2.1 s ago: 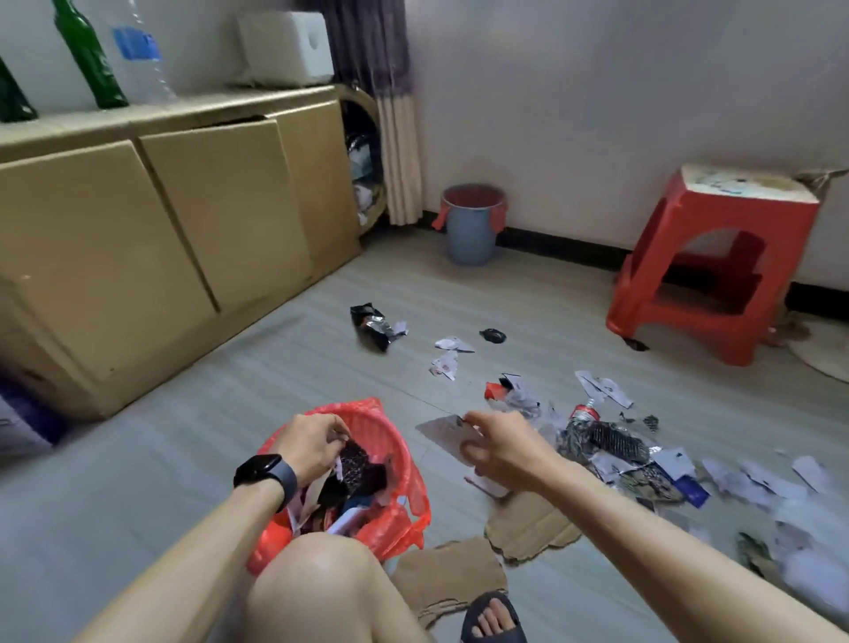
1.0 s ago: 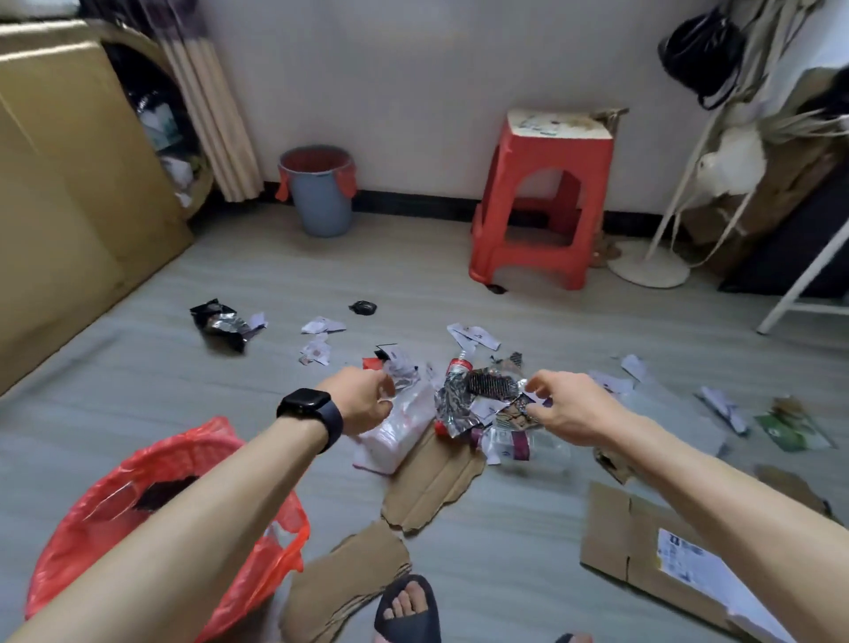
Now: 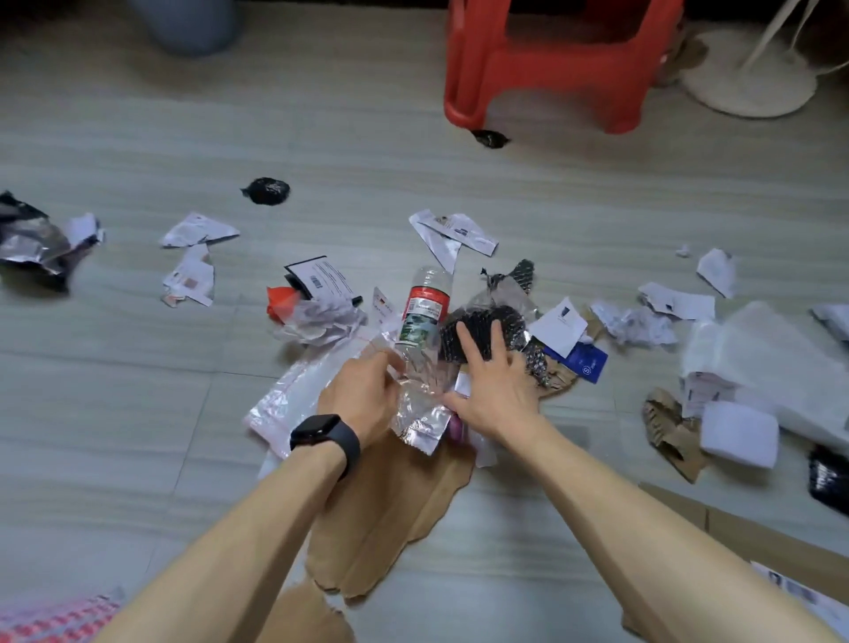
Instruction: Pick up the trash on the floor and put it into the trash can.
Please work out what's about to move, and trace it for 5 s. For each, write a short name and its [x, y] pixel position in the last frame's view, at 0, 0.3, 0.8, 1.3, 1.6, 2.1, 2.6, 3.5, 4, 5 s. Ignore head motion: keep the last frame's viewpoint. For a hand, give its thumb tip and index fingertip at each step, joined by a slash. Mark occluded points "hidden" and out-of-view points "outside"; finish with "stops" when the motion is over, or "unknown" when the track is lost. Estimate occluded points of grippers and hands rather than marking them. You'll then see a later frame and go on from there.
silver foil snack wrapper with black and yellow print: [424, 404] [423, 404] [203, 391] hidden hidden hidden [401, 617] outside outside outside
black bubble wrap piece: [480, 331] [440, 372] [362, 400] outside outside stops
left hand: [395, 380]/[401, 366] [377, 403]/[377, 403] [10, 469]/[56, 440] unknown
right hand: [441, 393]/[464, 326] [476, 382]/[465, 378] [393, 430]/[406, 425] outside outside unknown

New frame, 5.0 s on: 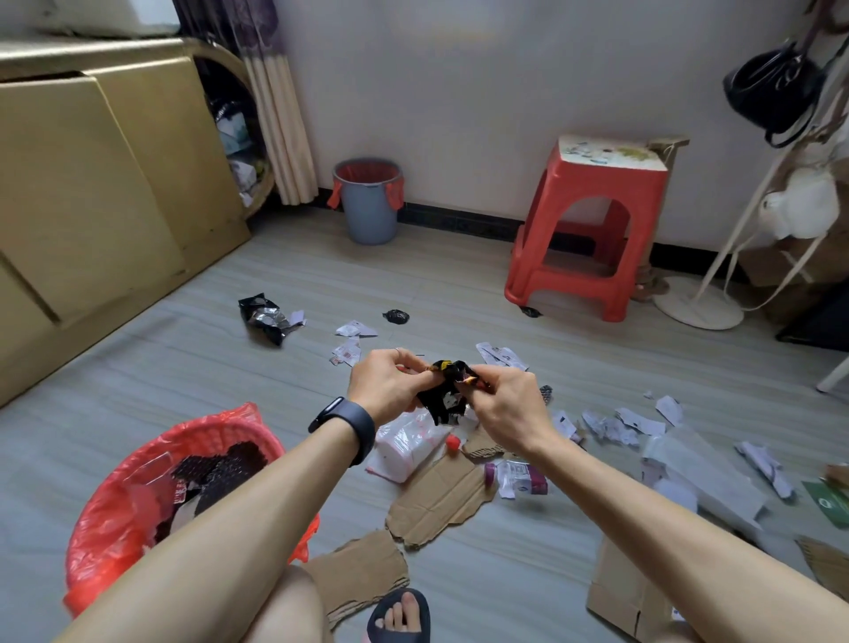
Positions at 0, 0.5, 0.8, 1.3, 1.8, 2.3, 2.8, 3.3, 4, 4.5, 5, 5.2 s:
silver foil snack wrapper with black and yellow print: [447, 388] [421, 386] [335, 395] [208, 481] [219, 507] [221, 469] stops
blue and white BOSIE card: [566, 440] [566, 440] [566, 440] [566, 440] [566, 440] [566, 440] [566, 440] [566, 440] [554, 437] [546, 401] [389, 374] [301, 413]
crumpled white paper: [416, 387] [416, 387] [416, 387] [416, 387] [416, 387] [416, 387] [416, 387] [416, 387] [415, 396] [413, 370] [262, 374] [184, 436]
left hand: [443, 374]/[429, 374] [429, 377]/[421, 361] [326, 392]/[334, 376] [246, 504]/[252, 485] [272, 526]/[268, 492] [244, 481]/[255, 445] [379, 381]/[388, 361] [428, 411]/[432, 397] [423, 406]/[427, 394] [413, 375]/[408, 362] [264, 392]/[263, 383] [189, 449]/[192, 440]
right hand: [459, 379]/[452, 388] [437, 393]/[420, 373] [389, 417]/[377, 388] [262, 511]/[275, 458] [262, 505]/[295, 461] [306, 478]/[317, 427] [484, 377]/[485, 337] [547, 441]/[554, 421] [563, 451]/[560, 424] [553, 397]/[554, 400] [393, 361]/[397, 359] [301, 400]/[307, 399]

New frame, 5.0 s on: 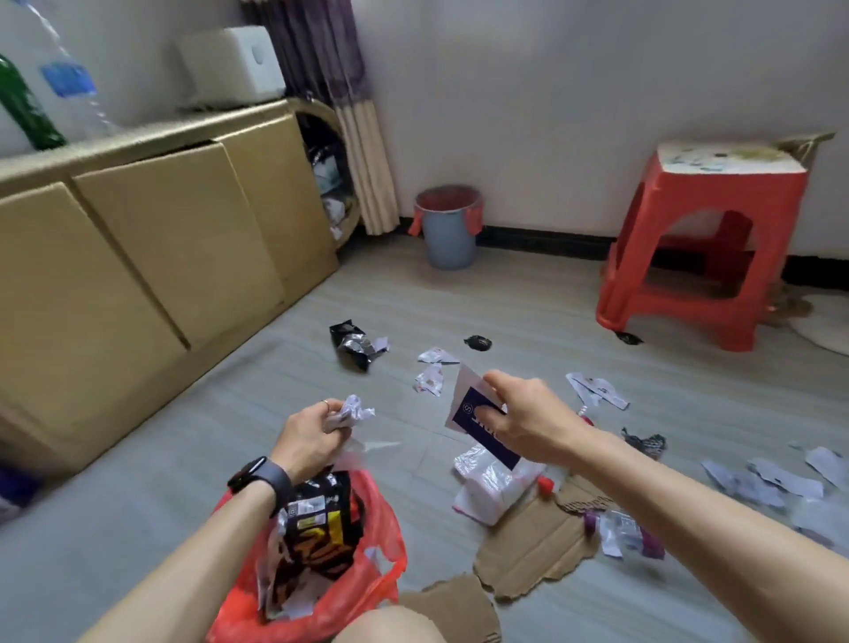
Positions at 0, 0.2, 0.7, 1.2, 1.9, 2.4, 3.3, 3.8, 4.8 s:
silver foil snack wrapper with black and yellow print: [318, 524] [318, 524] [318, 524] [337, 482] [328, 545] [336, 542] [298, 523] stops
blue and white BOSIE card: [478, 419] [389, 458] [309, 557] [299, 605] hidden hidden hidden hidden hidden
crumpled white paper: [350, 412] [281, 472] [256, 556] hidden hidden hidden [268, 540] hidden hidden
clear plastic bag with red print: [495, 483] [495, 483] [495, 483] [495, 483] [495, 483] [495, 483] [495, 483] [503, 462] [491, 470]
clear bottle with purple cap and label: [637, 540] [637, 540] [637, 540] [637, 540] [637, 540] [637, 540] [637, 540] [629, 529] [661, 610]
left hand: [352, 430]/[351, 421] [286, 484]/[288, 475] [248, 590]/[251, 529] [343, 551]/[343, 475] [343, 571]/[336, 518] [345, 574]/[339, 520] [484, 450]/[487, 420] [514, 490]/[500, 453] [489, 500]/[489, 469]
right hand: [483, 406]/[486, 403] [390, 444]/[395, 444] [310, 548]/[306, 509] [359, 547]/[375, 488] [360, 538]/[368, 489] [360, 536]/[368, 491] [615, 457]/[599, 420] [635, 538]/[626, 501] [587, 580]/[610, 551]

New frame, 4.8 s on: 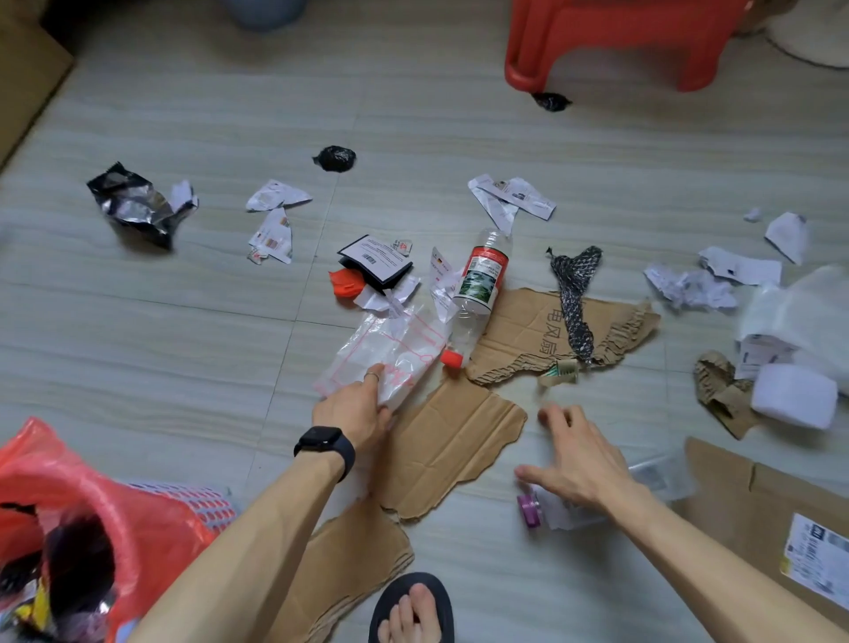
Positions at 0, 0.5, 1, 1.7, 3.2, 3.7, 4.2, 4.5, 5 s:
clear plastic bag with red print: [385, 351] [386, 359] [387, 361] [367, 359] [379, 602] [646, 607] [634, 635] [622, 613] [567, 574]
clear bottle with purple cap and label: [604, 493] [630, 526] [653, 577] stops
small white paper scrap: hidden hidden [559, 518] [544, 441] hidden hidden hidden hidden hidden
left hand: [382, 402]/[377, 357] [384, 404]/[378, 365] [388, 408]/[382, 368] [342, 410]/[347, 379] [240, 469]/[204, 440] [447, 458]/[403, 363] [351, 447]/[382, 436] [375, 504]/[384, 419] [302, 428]/[324, 438]
right hand: [515, 470]/[541, 418] [537, 502]/[552, 490] [553, 505]/[569, 517] [547, 446]/[542, 440] [537, 517]/[621, 548] outside outside outside [848, 471]/[819, 500]

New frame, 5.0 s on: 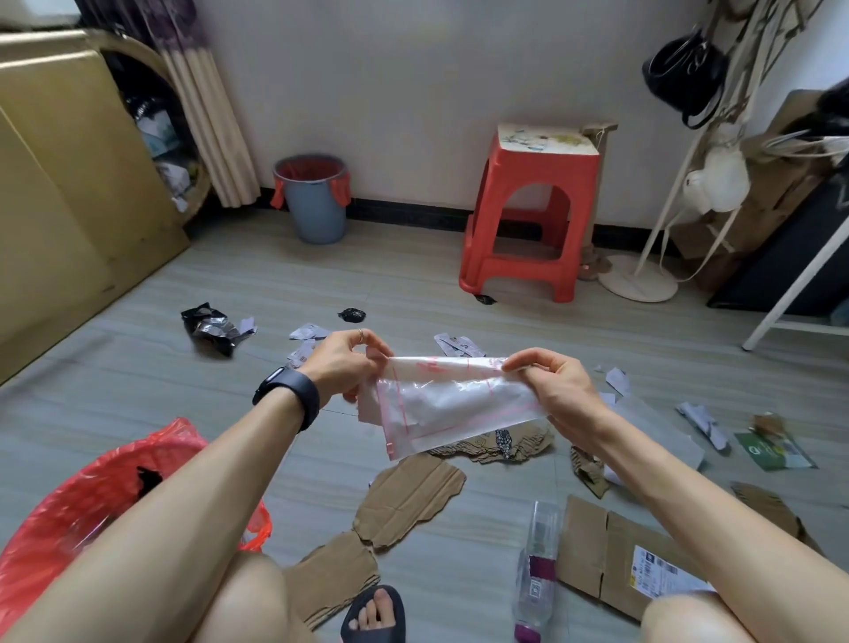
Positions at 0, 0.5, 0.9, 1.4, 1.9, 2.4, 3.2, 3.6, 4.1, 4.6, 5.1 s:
clear plastic bag with red print: [451, 399] [453, 388] [444, 383] [448, 378] [440, 372] [445, 387] [430, 338] [450, 326] [457, 344] [224, 391] [173, 538]
left hand: [379, 365]/[388, 362] [391, 363]/[393, 353] [377, 370]/[382, 358] [392, 368]/[394, 358] [385, 364]/[393, 350] [390, 382]/[403, 378] [392, 325]/[383, 326] [438, 325]/[428, 334] [451, 377]/[433, 354] [200, 387]/[221, 376] [193, 535]/[188, 519]
right hand: [517, 374]/[502, 371] [510, 373]/[512, 340] [516, 371]/[501, 367] [509, 380]/[507, 355] [515, 369]/[501, 369] [500, 380]/[505, 365] [462, 342]/[485, 350] [466, 325]/[466, 352] [457, 358]/[475, 326] [375, 434]/[379, 384] [202, 507]/[236, 450]

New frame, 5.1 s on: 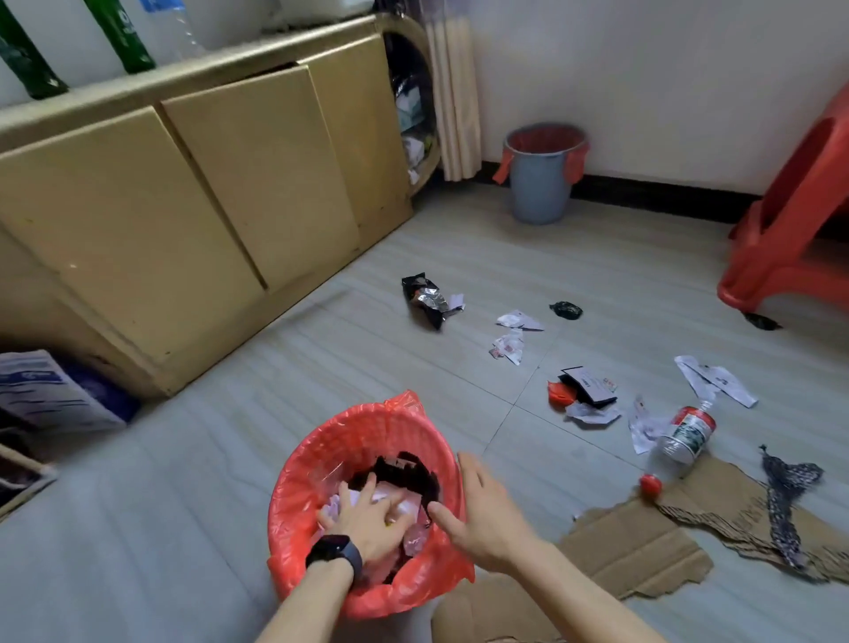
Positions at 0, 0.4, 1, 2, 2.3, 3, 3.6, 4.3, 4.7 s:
clear plastic bag with red print: [394, 506] [401, 499] [406, 493] hidden hidden hidden [393, 493] stops
clear water bottle with red cap and label: [687, 436] [687, 436] [687, 436] [687, 436] [687, 436] [727, 464] [698, 462] stops
black packaging piece with white label: [588, 386] [588, 386] [588, 386] [588, 386] [588, 386] [594, 401] [515, 371] [380, 503] [412, 492]
torn white label paper: [646, 427] [646, 427] [646, 427] [646, 427] [646, 427] [646, 443] [645, 453] [643, 471] [643, 471]
left hand: [411, 511]/[404, 489] [424, 510]/[411, 479] [435, 501]/[414, 474] [584, 437]/[581, 414] [580, 400]/[592, 364] [553, 430]/[565, 413] [497, 376]/[477, 379] [393, 498]/[385, 471] [447, 514]/[426, 478]
right hand: [432, 499]/[462, 446] [439, 499]/[465, 453] [464, 489]/[491, 452] [685, 483]/[695, 456] [635, 432]/[634, 405] [656, 453]/[650, 447] [592, 429]/[591, 419] [447, 491]/[461, 459] [450, 517]/[445, 464]

